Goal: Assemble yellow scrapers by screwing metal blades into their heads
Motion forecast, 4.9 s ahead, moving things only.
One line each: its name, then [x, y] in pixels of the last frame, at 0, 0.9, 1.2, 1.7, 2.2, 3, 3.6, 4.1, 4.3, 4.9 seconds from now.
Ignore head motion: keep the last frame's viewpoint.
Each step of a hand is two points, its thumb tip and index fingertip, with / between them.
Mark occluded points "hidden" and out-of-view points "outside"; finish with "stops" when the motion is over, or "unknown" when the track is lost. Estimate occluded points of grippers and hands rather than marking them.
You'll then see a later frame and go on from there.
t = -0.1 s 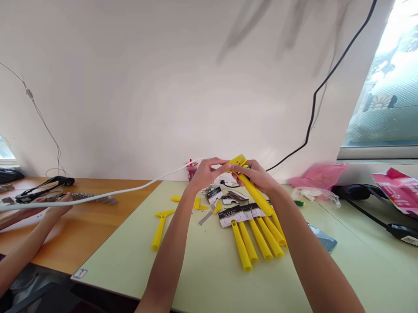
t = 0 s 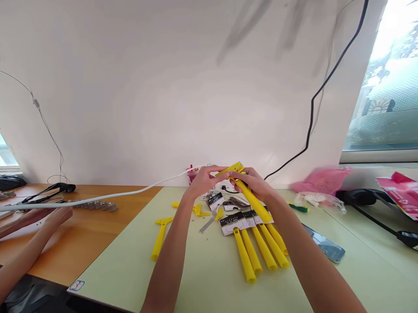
yellow scraper: [247, 192] [243, 240] stops
left hand: [232, 175]/[233, 170] [233, 217]/[231, 215] [228, 211]/[229, 216] [229, 213]/[220, 218] [230, 215]/[218, 218] [229, 214]/[223, 218] [226, 211]/[219, 216] [223, 209]/[217, 214] [222, 208]/[213, 215] [215, 200]/[217, 208]
right hand: [225, 173]/[231, 180] [225, 217]/[231, 219] [227, 218]/[232, 219] [226, 217]/[233, 218] [225, 217]/[231, 220] [225, 219]/[228, 219] [223, 218]/[230, 224] stops

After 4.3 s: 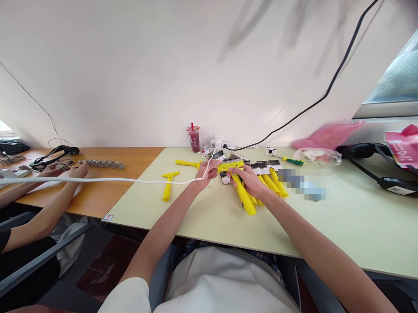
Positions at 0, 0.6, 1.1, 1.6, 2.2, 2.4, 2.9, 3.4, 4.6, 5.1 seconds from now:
left hand: [224, 161]/[215, 168] [217, 154]/[218, 162] [218, 174]/[218, 162] [218, 172]/[217, 163] [214, 165]/[214, 163] [212, 160]/[212, 162] [221, 160]/[217, 165] [231, 169]/[225, 170] [227, 165]/[222, 166] [211, 188]/[208, 188]
right hand: [226, 167]/[231, 175] [227, 167]/[232, 174] [232, 166]/[237, 168] [230, 168]/[233, 169] [229, 169]/[232, 171] [229, 170]/[233, 171] [229, 170]/[233, 172] [226, 172]/[228, 174] stops

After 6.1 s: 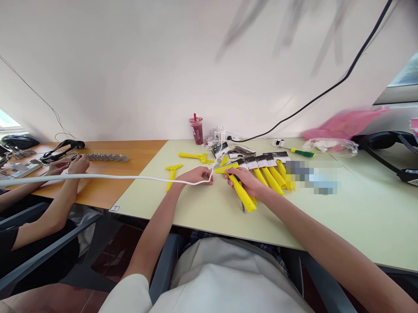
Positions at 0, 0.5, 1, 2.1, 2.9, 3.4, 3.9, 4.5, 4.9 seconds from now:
yellow scraper: [238, 187] [237, 187] [235, 189] [233, 196] [233, 191] [236, 181] [251, 163] [224, 160] [209, 162]
short green and yellow screwdriver: hidden hidden [236, 183] hidden hidden hidden hidden [232, 152] [217, 150]
left hand: [213, 184]/[211, 183] [219, 176]/[212, 177] [222, 167]/[219, 169] [228, 175]/[228, 171] [225, 165]/[225, 165] [239, 172]/[239, 160] [272, 162]/[266, 151] [232, 145]/[232, 142] [217, 145]/[211, 148]
right hand: [222, 172]/[228, 172] [221, 172]/[228, 172] [220, 174]/[225, 175] [215, 180]/[220, 180] [217, 175]/[223, 177] [232, 162]/[236, 167] unknown

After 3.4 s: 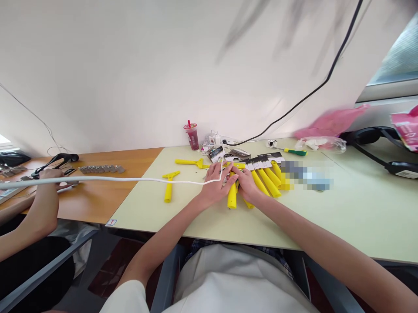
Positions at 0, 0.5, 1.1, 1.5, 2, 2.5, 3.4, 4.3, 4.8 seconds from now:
yellow scraper: [233, 185] [246, 166] [219, 165] [206, 167] [198, 166] [189, 164] [189, 165] [196, 171] [210, 179]
short green and yellow screwdriver: hidden hidden [227, 157] [213, 155] [203, 158] [204, 157] [203, 157] [218, 135] [220, 137]
left hand: [236, 176]/[234, 163] [266, 164]/[260, 154] [226, 150]/[226, 147] [212, 151]/[207, 153] [202, 151]/[197, 154] [191, 147]/[186, 153] [187, 151]/[184, 154] [198, 156]/[193, 159] [217, 167]/[210, 168]

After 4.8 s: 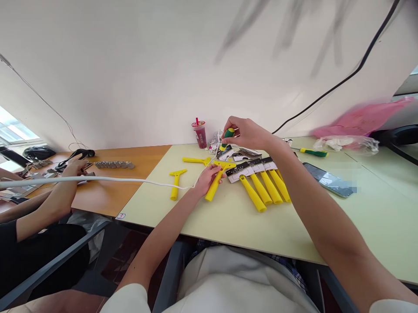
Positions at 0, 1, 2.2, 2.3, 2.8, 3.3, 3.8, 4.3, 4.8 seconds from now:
short green and yellow screwdriver: [228, 136] [227, 139] [227, 140] [226, 140] [224, 143] [222, 152] [222, 144] stops
right hand: [221, 143]/[227, 135] [222, 145]/[226, 138] [222, 146]/[225, 139] [221, 147]/[225, 139] [219, 152]/[223, 144] [221, 160]/[220, 154] [216, 145]/[216, 146] stops

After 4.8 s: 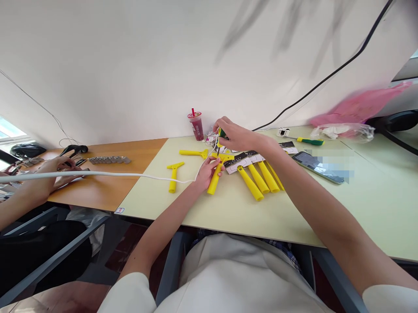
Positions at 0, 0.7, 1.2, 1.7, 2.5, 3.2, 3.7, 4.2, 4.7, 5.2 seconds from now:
yellow scraper: [217, 173] [219, 175] [218, 174] [217, 174] [218, 175] [218, 174] [217, 174] [217, 174] [208, 165] [202, 164]
short green and yellow screwdriver: [222, 134] [221, 137] [221, 140] [219, 139] [220, 140] [216, 140] [216, 140] [214, 138] [214, 131] [219, 133]
left hand: [224, 158]/[215, 160] [226, 160]/[217, 162] [223, 159]/[214, 162] [223, 160]/[214, 162] [224, 160]/[216, 162] [224, 160]/[215, 162] [225, 161]/[215, 162] [223, 162]/[214, 162] [213, 152]/[204, 153] [205, 150]/[197, 153]
right hand: [215, 138]/[215, 135] [211, 141]/[215, 138] [211, 145]/[217, 143] [213, 144]/[218, 141] [212, 144]/[217, 141] [212, 147]/[211, 141] [216, 150]/[211, 142] [211, 148]/[211, 137] [207, 140]/[209, 129] [212, 139]/[216, 132]

